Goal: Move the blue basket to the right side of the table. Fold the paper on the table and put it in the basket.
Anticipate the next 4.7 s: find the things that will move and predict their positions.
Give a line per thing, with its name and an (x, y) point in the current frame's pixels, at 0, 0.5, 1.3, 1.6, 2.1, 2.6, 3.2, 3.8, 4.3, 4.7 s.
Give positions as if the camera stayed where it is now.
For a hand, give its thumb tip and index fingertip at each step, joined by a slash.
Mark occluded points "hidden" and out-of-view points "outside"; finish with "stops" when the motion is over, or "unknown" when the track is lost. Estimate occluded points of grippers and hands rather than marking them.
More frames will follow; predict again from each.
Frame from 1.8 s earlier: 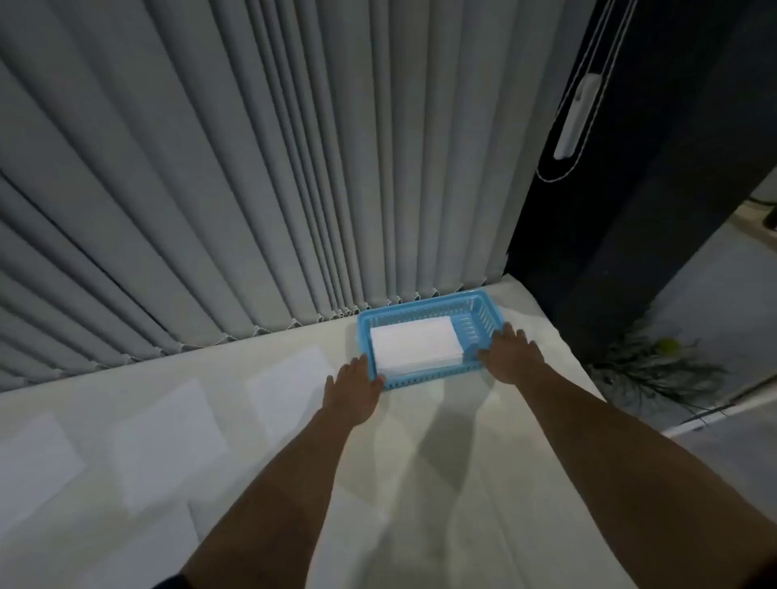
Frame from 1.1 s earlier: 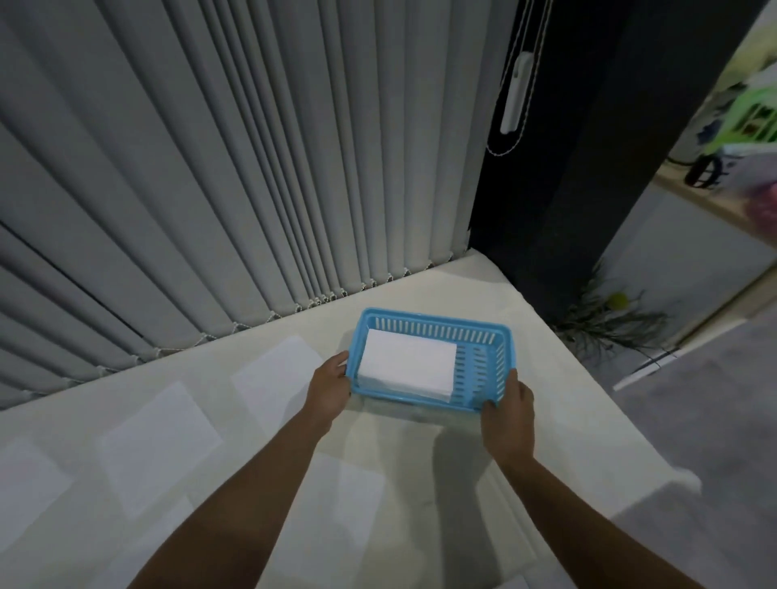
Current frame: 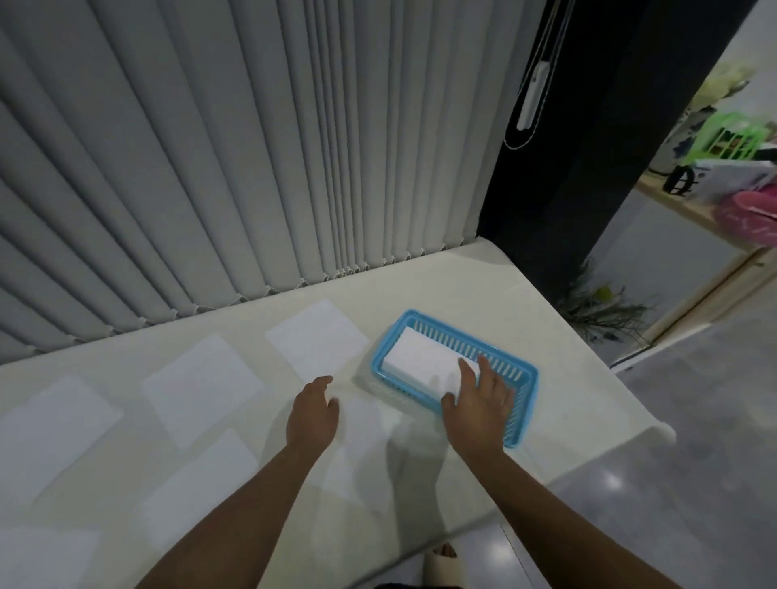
white paper sheet: (352, 449) (352, 449) (351, 447) (357, 444) (352, 433) (343, 365) (424, 356) (433, 371) stops
left hand: (334, 400)/(329, 381) (312, 446)/(293, 430) (340, 459)/(339, 446) (340, 443)/(332, 436) (331, 428)/(327, 432) (331, 374)/(336, 372) (379, 336)/(380, 338) (369, 348)/(385, 344) (367, 344)/(387, 344) (373, 341)/(390, 343)
right hand: (451, 395)/(464, 361) (342, 407)/(324, 389) (373, 403)/(360, 401) (387, 433)/(366, 412) (388, 447)/(380, 441) (352, 381)/(353, 383) (446, 376)/(456, 389) (477, 385)/(475, 390) (472, 384)/(470, 389) (467, 380)/(466, 386)

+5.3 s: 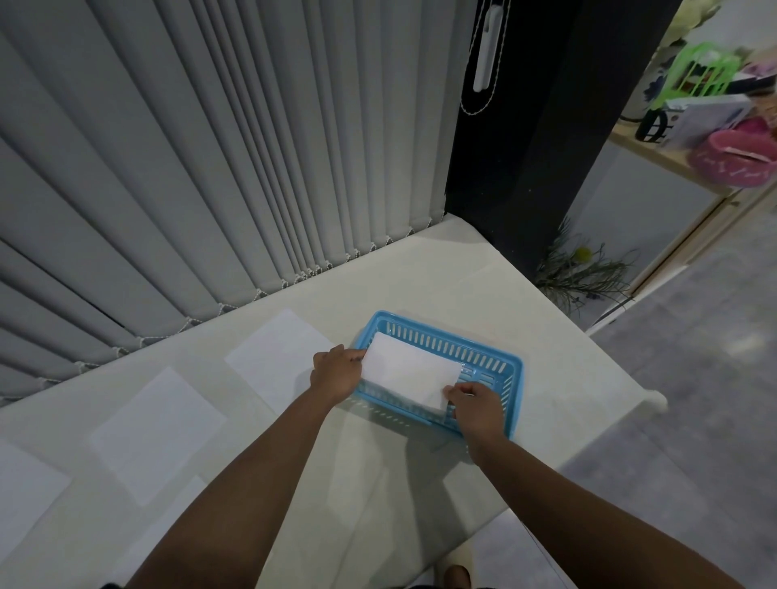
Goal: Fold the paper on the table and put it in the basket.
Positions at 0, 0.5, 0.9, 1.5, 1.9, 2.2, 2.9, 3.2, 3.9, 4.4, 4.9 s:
white paper sheet: (412, 372) (411, 371) (407, 369) (411, 389) stops
white paper sheet: (279, 358) (279, 358) (279, 358) (279, 358) (267, 361) (271, 357) (297, 369) (306, 365) (312, 349) (373, 344) (400, 333)
left hand: (348, 356)/(365, 350) (386, 361)/(382, 330) (400, 379)/(388, 342) (282, 375)/(263, 357) (246, 358)/(232, 342) (240, 357)/(241, 342) (264, 350)/(271, 369) (280, 362)/(276, 360) (316, 357)/(310, 348) (359, 346)/(363, 343) (358, 331)/(360, 333)
right hand: (447, 387)/(447, 392) (433, 386)/(443, 358) (420, 401)/(428, 360) (325, 340)/(324, 316) (282, 326)/(273, 308) (282, 324)/(272, 316) (315, 350)/(323, 358) (310, 359)/(337, 363) (339, 360)/(348, 392) (408, 359)/(411, 367) (422, 361)/(424, 365)

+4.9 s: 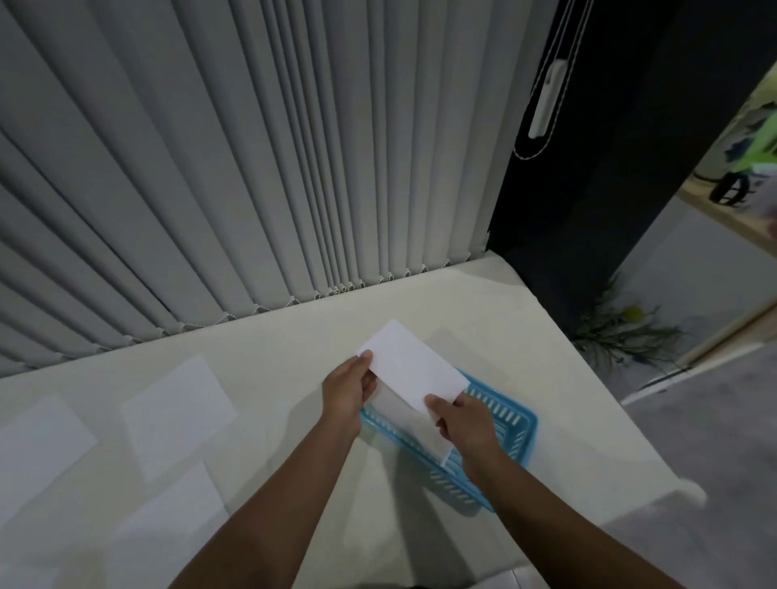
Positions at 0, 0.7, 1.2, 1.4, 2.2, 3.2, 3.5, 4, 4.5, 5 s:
blue plastic basket: (449, 425) (449, 425) (449, 425) (449, 425) (449, 425) (445, 423) (402, 416) (337, 428) (327, 429) (336, 427)
white paper sheet: (414, 367) (425, 411) (420, 406) (419, 406) (418, 406) (300, 421) stops
left hand: (373, 356)/(375, 359) (356, 380)/(378, 373) (353, 379)/(377, 376) (355, 378)/(377, 375) (408, 391)/(408, 362) (365, 382)/(364, 388) (310, 392)/(314, 397) (238, 405)/(246, 405) (237, 403)/(240, 394) (158, 487)/(152, 466)
right hand: (431, 399)/(432, 404) (462, 428)/(463, 439) (462, 421)/(461, 427) (460, 420)/(459, 426) (428, 430)/(441, 405) (488, 434)/(529, 411) (448, 416)/(473, 401) (371, 431)/(407, 406) (351, 446)/(402, 409) (205, 469)/(211, 420)

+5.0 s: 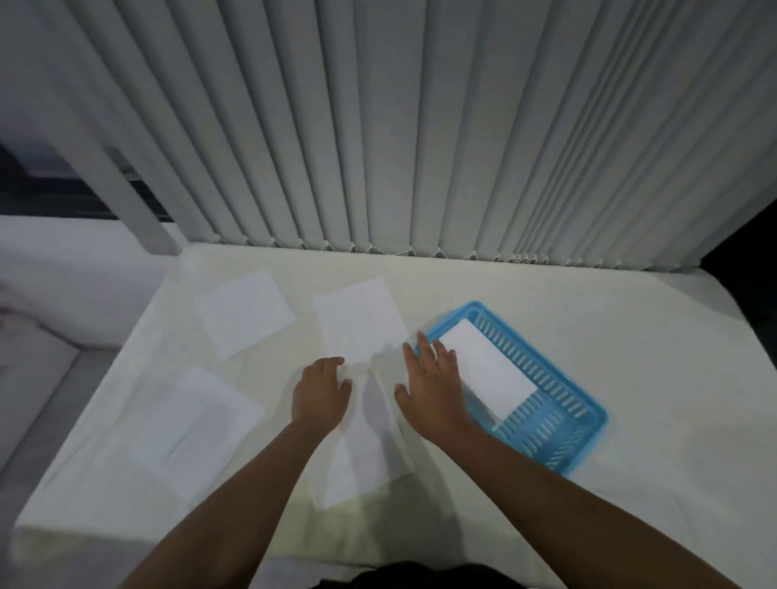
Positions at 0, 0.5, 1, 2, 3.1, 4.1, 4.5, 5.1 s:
white paper sheet: (359, 437) (345, 439) (340, 449) (352, 462) (367, 359) (474, 334) (481, 367) (479, 365)
left hand: (347, 378)/(339, 358) (315, 413)/(313, 383) (310, 427)/(316, 411) (339, 433)/(332, 423) (355, 347)/(362, 342) (430, 308)/(435, 312) (428, 328)/(440, 333) (423, 328)/(442, 326)
right hand: (398, 379)/(407, 339) (365, 391)/(353, 366) (357, 398)/(363, 398) (381, 480)/(389, 451) (382, 378)/(380, 382) (498, 367)/(504, 381) (514, 399)/(513, 416) (512, 392)/(508, 411)

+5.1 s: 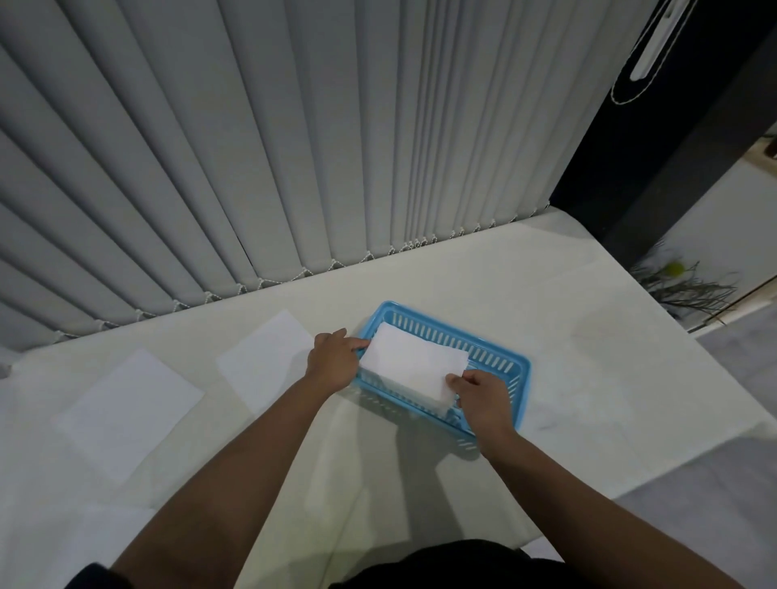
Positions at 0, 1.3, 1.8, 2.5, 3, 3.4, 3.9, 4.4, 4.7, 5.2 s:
white paper sheet: (267, 359) (267, 359) (267, 359) (267, 359) (265, 360) (273, 360) (290, 377) (299, 377) (295, 376) (305, 346)
left hand: (348, 347)/(366, 337) (407, 372)/(394, 331) (365, 375)/(355, 345) (261, 384)/(247, 369) (239, 353)/(226, 336) (246, 360)/(245, 353) (286, 381)/(273, 381) (276, 370)/(268, 363) (271, 377)/(268, 373) (305, 346)/(297, 351)
right hand: (452, 377)/(454, 396) (424, 396)/(446, 356) (439, 395)/(449, 354) (314, 344)/(320, 335) (282, 327)/(269, 314) (288, 323)/(284, 324) (303, 376)/(311, 369) (312, 367)/(324, 365) (323, 361)/(320, 365) (339, 392)/(343, 405)

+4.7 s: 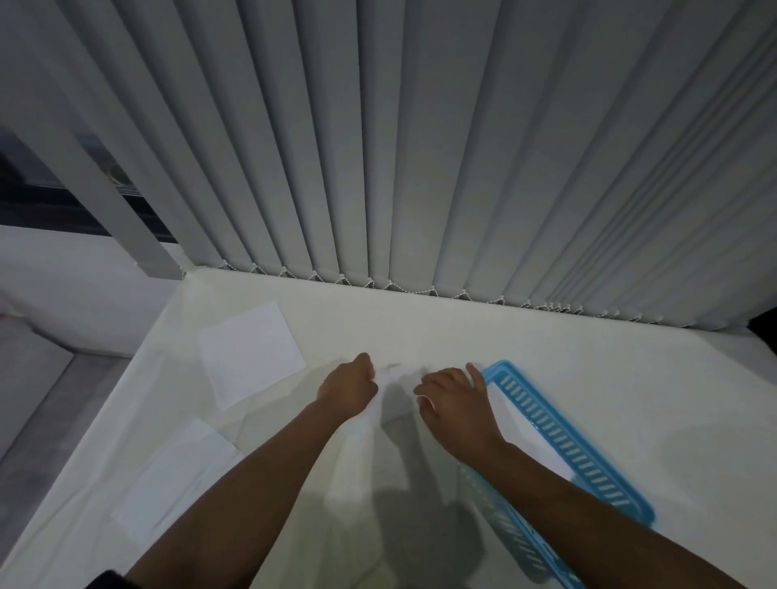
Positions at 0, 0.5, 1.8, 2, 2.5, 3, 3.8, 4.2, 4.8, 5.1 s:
white paper sheet: (391, 395) (420, 382) (498, 434) (492, 430) (510, 418) (536, 429) (514, 447) (510, 444) (514, 445) (522, 454)
left hand: (368, 383)/(367, 378) (420, 382)/(409, 382) (470, 411)/(481, 417) (461, 406)/(471, 405) (475, 400)/(485, 396) (472, 397)/(480, 400) (441, 391)/(460, 391) (439, 391)/(460, 387) (446, 394)/(466, 387) (514, 431)/(510, 395)
right hand: (424, 396)/(417, 396) (436, 446)/(431, 456) (552, 449)/(530, 475) (525, 460)/(514, 483) (537, 458)/(536, 462) (562, 460)/(562, 477) (557, 491)/(554, 501) (549, 479)/(548, 486) (568, 489)/(562, 500) (543, 471)/(554, 443)

